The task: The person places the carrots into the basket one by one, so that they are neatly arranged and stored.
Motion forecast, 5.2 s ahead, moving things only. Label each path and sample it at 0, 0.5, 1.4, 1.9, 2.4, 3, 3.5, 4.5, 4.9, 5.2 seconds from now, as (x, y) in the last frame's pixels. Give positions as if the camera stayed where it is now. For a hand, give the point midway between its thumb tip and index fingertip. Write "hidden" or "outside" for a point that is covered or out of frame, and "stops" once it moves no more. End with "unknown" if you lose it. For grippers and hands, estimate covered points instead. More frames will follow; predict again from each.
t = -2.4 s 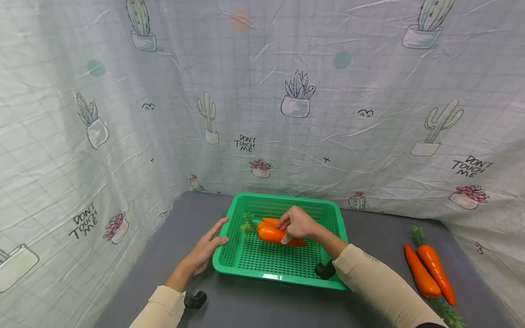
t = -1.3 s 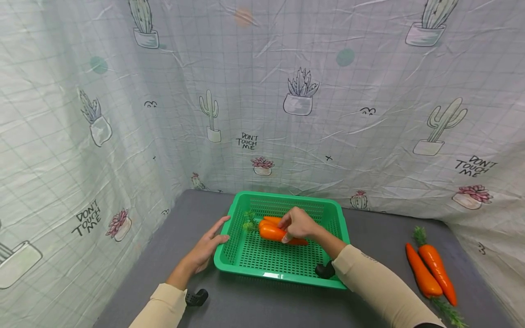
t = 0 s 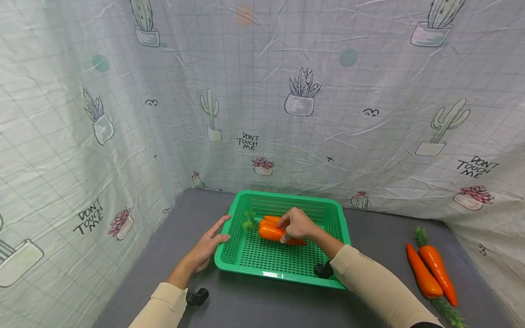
right hand: (278, 237) (278, 237) (277, 237) (277, 238) (275, 239) (275, 240) (275, 240) (278, 245) (281, 241) (290, 229)

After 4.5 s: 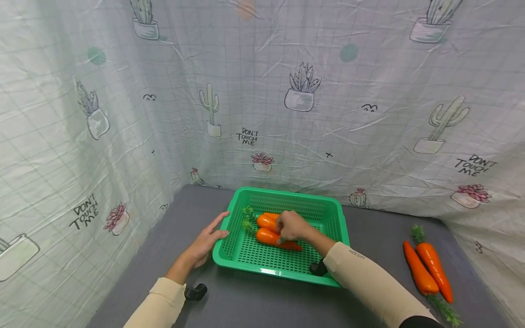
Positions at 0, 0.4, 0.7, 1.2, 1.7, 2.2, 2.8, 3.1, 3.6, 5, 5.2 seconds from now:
right hand: (276, 241) (279, 236) (288, 225) (312, 216) (333, 216) (355, 218) (375, 226) (386, 229) (402, 238) (432, 263) (429, 266)

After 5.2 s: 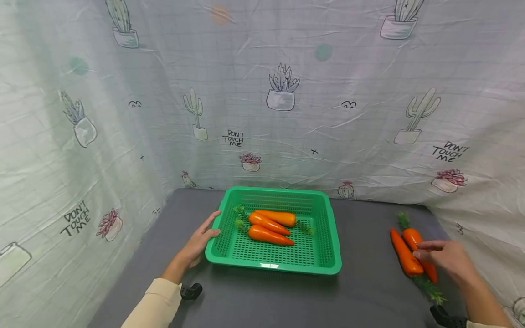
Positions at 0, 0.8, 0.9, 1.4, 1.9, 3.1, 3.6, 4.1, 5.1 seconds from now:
orange toy carrot: (405, 254) (396, 253) (396, 253) (390, 252) (383, 250) (359, 237) (347, 228) (340, 228) (320, 218)
right hand: (413, 251) (395, 260) (394, 261) (391, 259) (386, 254) (372, 237) (367, 234) (361, 234) (339, 233)

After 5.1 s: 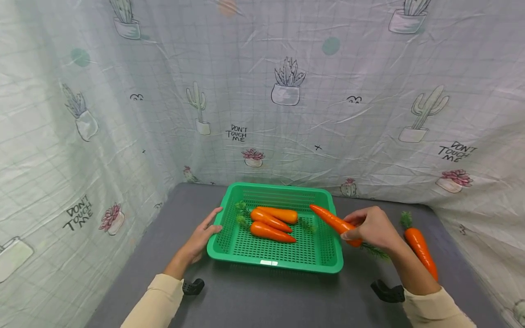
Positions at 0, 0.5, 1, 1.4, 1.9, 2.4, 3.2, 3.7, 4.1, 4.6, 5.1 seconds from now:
orange toy carrot: (337, 225) (326, 225) (314, 225) (305, 225) (299, 226) (294, 229) (289, 231) (289, 228) (285, 229) stops
right hand: (342, 232) (330, 231) (319, 230) (311, 230) (304, 231) (300, 234) (296, 236) (295, 232) (291, 230) stops

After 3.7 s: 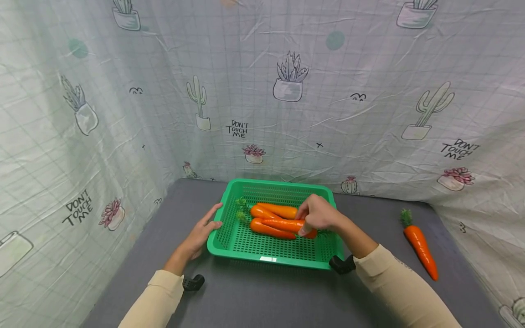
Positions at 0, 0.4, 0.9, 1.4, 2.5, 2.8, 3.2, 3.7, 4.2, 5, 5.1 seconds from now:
orange toy carrot: (290, 226) (286, 227) (282, 227) (282, 228) (279, 231) (279, 232) (279, 235) (278, 237) (277, 237) (276, 248) (276, 248)
right hand: (296, 229) (292, 227) (288, 228) (288, 229) (283, 232) (282, 234) (284, 237) (286, 237) (286, 237) (285, 232) (286, 230)

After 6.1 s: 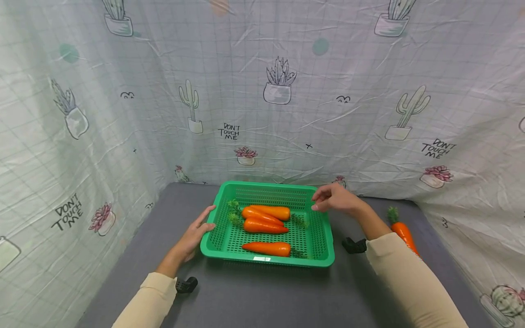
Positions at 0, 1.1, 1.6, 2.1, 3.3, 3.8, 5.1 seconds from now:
orange toy carrot: (407, 240) (407, 240) (407, 245) (401, 243) (396, 242) (391, 239) (379, 229)
right hand: (312, 205) (399, 222) (406, 235) (400, 239) (397, 241) (392, 238) (378, 228)

